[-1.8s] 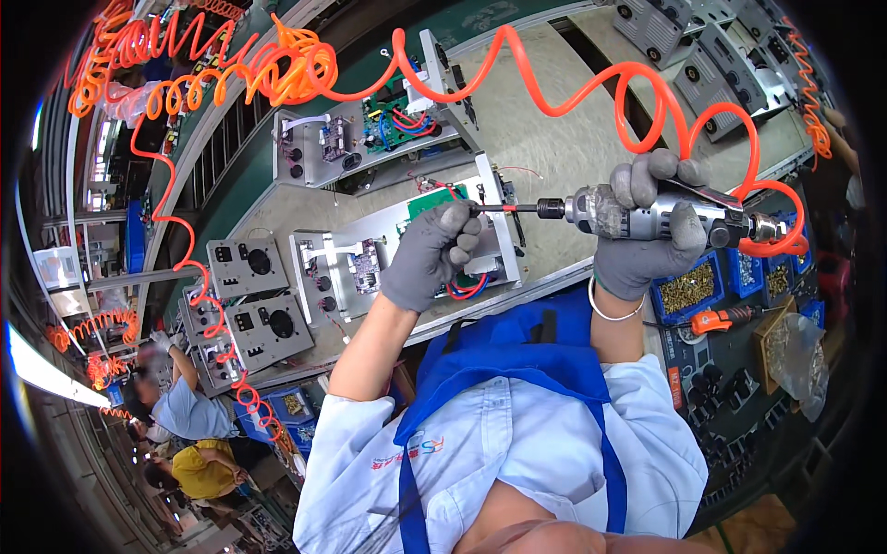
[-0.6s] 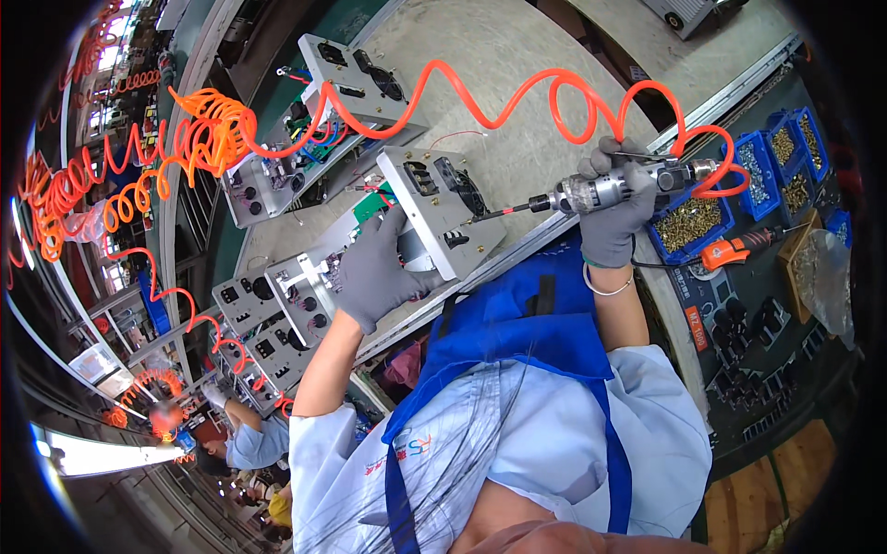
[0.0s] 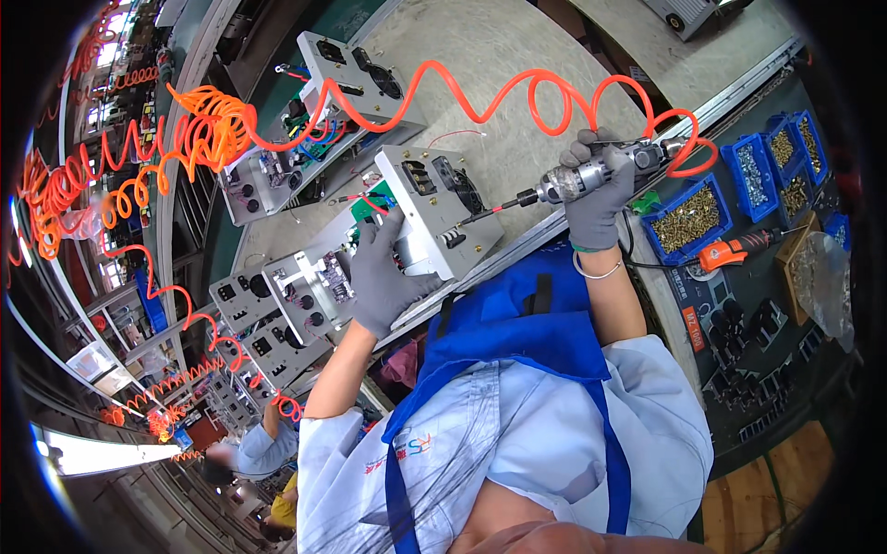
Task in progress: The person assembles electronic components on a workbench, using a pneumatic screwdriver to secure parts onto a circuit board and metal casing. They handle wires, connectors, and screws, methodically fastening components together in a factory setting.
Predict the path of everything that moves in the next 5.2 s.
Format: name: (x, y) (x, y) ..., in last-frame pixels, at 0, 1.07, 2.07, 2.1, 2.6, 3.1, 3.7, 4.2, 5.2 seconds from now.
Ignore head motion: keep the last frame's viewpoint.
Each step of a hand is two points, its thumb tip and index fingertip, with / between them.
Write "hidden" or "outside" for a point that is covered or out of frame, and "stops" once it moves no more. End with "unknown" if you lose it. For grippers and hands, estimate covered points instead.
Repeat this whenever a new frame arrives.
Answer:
silver pneumatic screwdriver: (585, 177) (596, 161) (589, 247) (600, 240) (666, 179) (637, 150) (629, 146) (618, 144) (621, 150)
left hand: (450, 284)/(396, 208) (367, 263)/(379, 242) (364, 249)/(409, 256) (362, 242)/(413, 251) (422, 229)/(412, 253) (435, 219)/(430, 245) (436, 231)/(424, 256) (435, 231)/(423, 255) (460, 276)/(401, 185)
right hand: (611, 151)/(602, 129) (647, 138)/(623, 88) (664, 263)/(655, 176) (678, 253)/(668, 167) (725, 162)/(706, 110) (688, 119)/(667, 87) (677, 111)/(657, 82) (665, 110)/(645, 83) (658, 117)/(646, 93)

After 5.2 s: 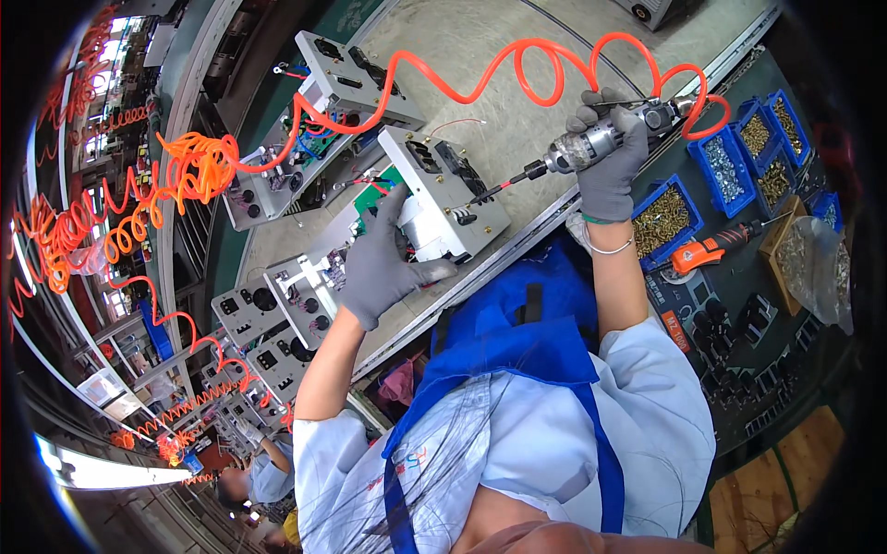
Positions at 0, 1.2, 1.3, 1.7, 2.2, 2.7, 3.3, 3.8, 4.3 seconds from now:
silver pneumatic screwdriver: (589, 145) (577, 136) (576, 135) (577, 102) (525, 102) (526, 149) stops
metal chassis with green circuit board: (369, 235) (366, 245) (367, 243) (361, 251) (364, 260) (365, 248) (371, 263) (373, 254) (368, 266)
metal chassis with green circuit board: (302, 141) (302, 141) (302, 141) (302, 141) (302, 141) (302, 141) (305, 138) (299, 148) (296, 160)
left hand: (452, 270)/(396, 192) (459, 263)/(408, 190) (458, 263)/(406, 190) (462, 270)/(408, 194) (440, 274)/(400, 213) (436, 280)/(413, 215) (337, 335)/(343, 327) (342, 322)/(345, 316) (332, 357)/(338, 351)
right hand: (620, 113)/(608, 93) (604, 104)/(585, 89) (601, 104)/(583, 88) (582, 69)/(569, 57) (536, 108)/(542, 91) (367, 113)/(336, 81) (348, 102)/(317, 89) (349, 114)/(351, 97) (347, 124)/(349, 106)

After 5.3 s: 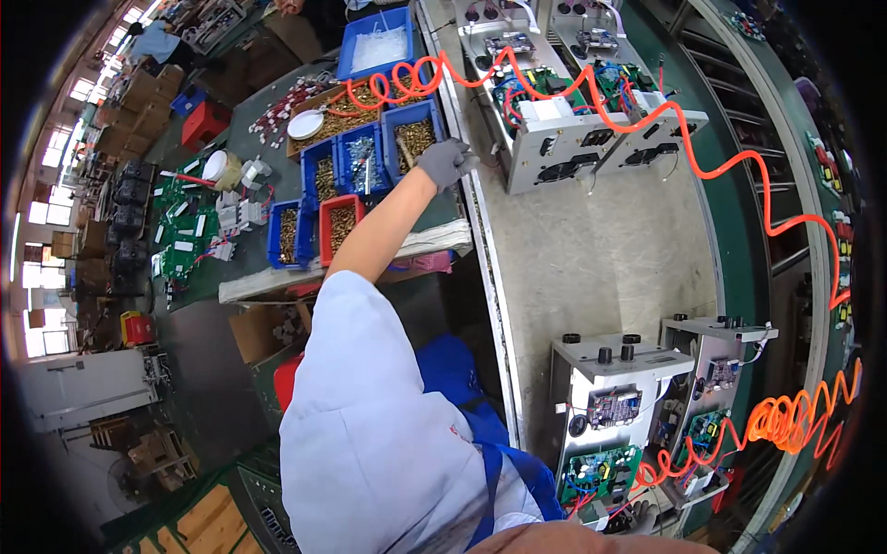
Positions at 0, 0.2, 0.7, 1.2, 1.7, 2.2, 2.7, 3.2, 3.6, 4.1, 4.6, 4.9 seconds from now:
metal chassis with green circuit board: (610, 432) (610, 432) (610, 432) (610, 432) (610, 432) (610, 432) (609, 437) (602, 425) (610, 430) (616, 451) (623, 479) (611, 517)
left hand: (466, 153)/(464, 147) (428, 167)/(441, 167) (347, 214)/(361, 214) (392, 102)/(383, 106) (394, 25)/(397, 24) (667, 201)/(679, 132) (566, 545)/(612, 541) (583, 522)/(614, 525) (586, 523)/(617, 523) (586, 528)/(615, 524) (582, 519)/(612, 517) (578, 523)/(612, 527)
right hand: (668, 518)/(658, 506) (663, 508)/(657, 497) (661, 507)/(661, 498) (659, 504)/(660, 496) (642, 509)/(645, 505) (636, 549)/(640, 543) outside outside outside outside outside outside

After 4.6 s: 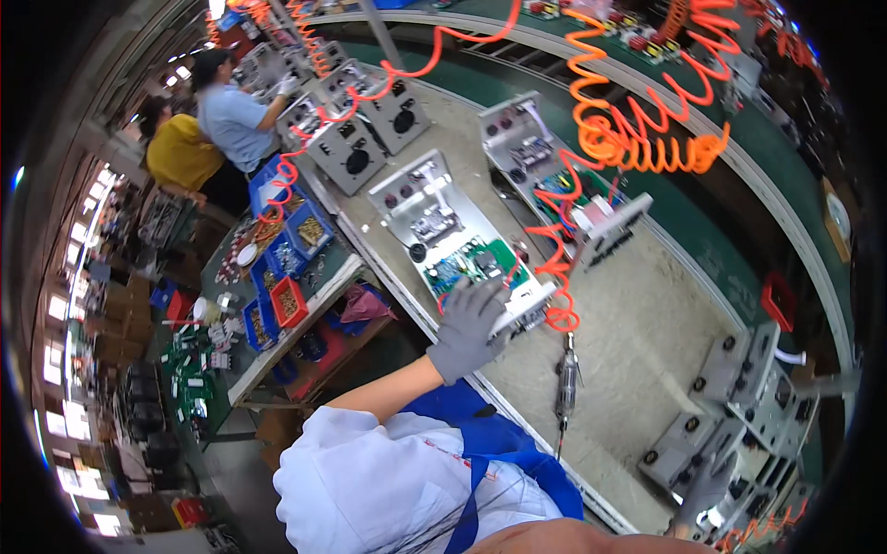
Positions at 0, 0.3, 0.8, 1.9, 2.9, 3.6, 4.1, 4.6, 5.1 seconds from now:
metal chassis with green circuit board: (457, 249) (477, 278) (497, 296) stops
metal chassis with small purple board: (710, 471) (721, 472) (726, 485) (697, 468) (699, 461) (674, 463) (677, 468) (676, 458) (676, 458)
left hand: (502, 334)/(506, 295) (491, 334)/(493, 288) (742, 393)/(738, 359) (720, 374)/(722, 349) (722, 371)/(721, 332) (709, 363)/(701, 355) (741, 236)/(742, 177) (752, 130)/(741, 129) unknown
right hand: (714, 455)/(737, 451) (709, 457)/(735, 447) (702, 471)/(720, 468) (745, 519)/(764, 524) outside (627, 443)/(634, 448) (629, 468)/(646, 465) (694, 426)/(723, 408) (519, 514)/(550, 471)

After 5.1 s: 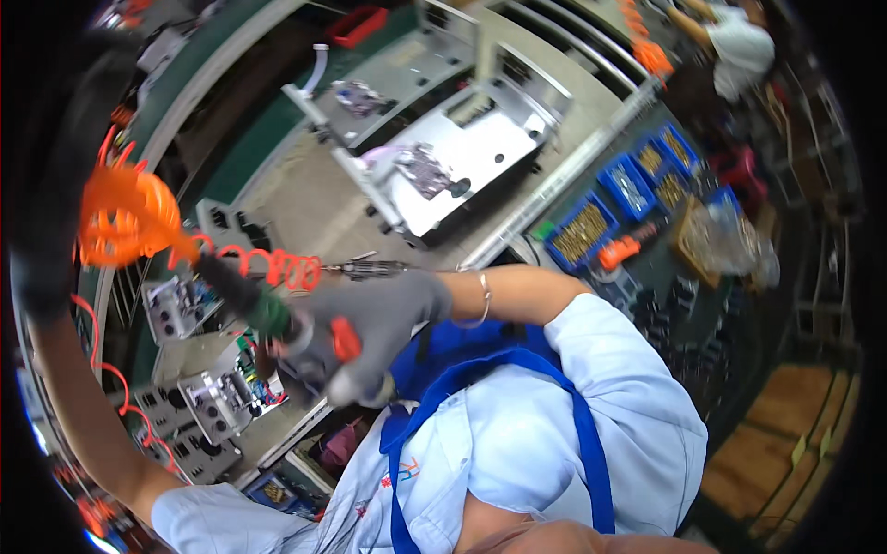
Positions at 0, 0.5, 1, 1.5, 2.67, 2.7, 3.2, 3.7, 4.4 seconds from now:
pneumatic driver with green coupling and red trigger: (322, 353) (571, 331) (562, 371) (556, 374) (570, 362) (574, 361) (607, 359) stops
handful of brass screws: hidden hidden hidden hidden (576, 247) (573, 247) (584, 231) stops
left hand: (195, 15)/outside (552, 227)/(533, 193) (580, 241)/(586, 236) (580, 237)/(579, 234) (586, 236)/(585, 244) (584, 238)/(583, 244) (586, 233)/(590, 220) (592, 230)/(592, 224) (593, 224)/(591, 220)
right hand: (340, 368)/(307, 331) (560, 332)/(569, 299) (550, 371)/(560, 344) (544, 371)/(556, 344) (558, 364)/(567, 338) (563, 364)/(572, 338) (598, 360)/(605, 337) stops

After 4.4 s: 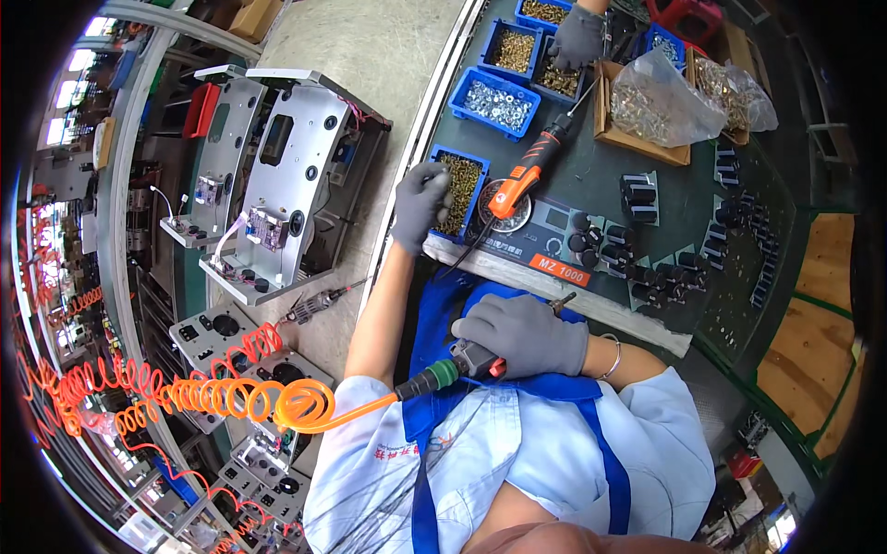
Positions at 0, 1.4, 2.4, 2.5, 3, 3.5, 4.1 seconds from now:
orange and black electric screwdriver: (527, 170) (527, 170) (527, 170) (527, 170) (527, 170) (522, 178) (562, 197)
handful of brass screws: (441, 188) (432, 218) (438, 201) (442, 200) (444, 196) hidden hidden
left hand: (442, 177)/(442, 170) (426, 216)/(433, 204) (447, 204)/(445, 198) (447, 202)/(446, 197) (441, 184)/(451, 185) (485, 236)/(499, 238) (515, 228)/(505, 211)
right hand: (478, 358)/(466, 334) (481, 361)/(467, 339) (484, 366)/(467, 342) (484, 366)/(467, 343) (485, 368)/(470, 347) stops

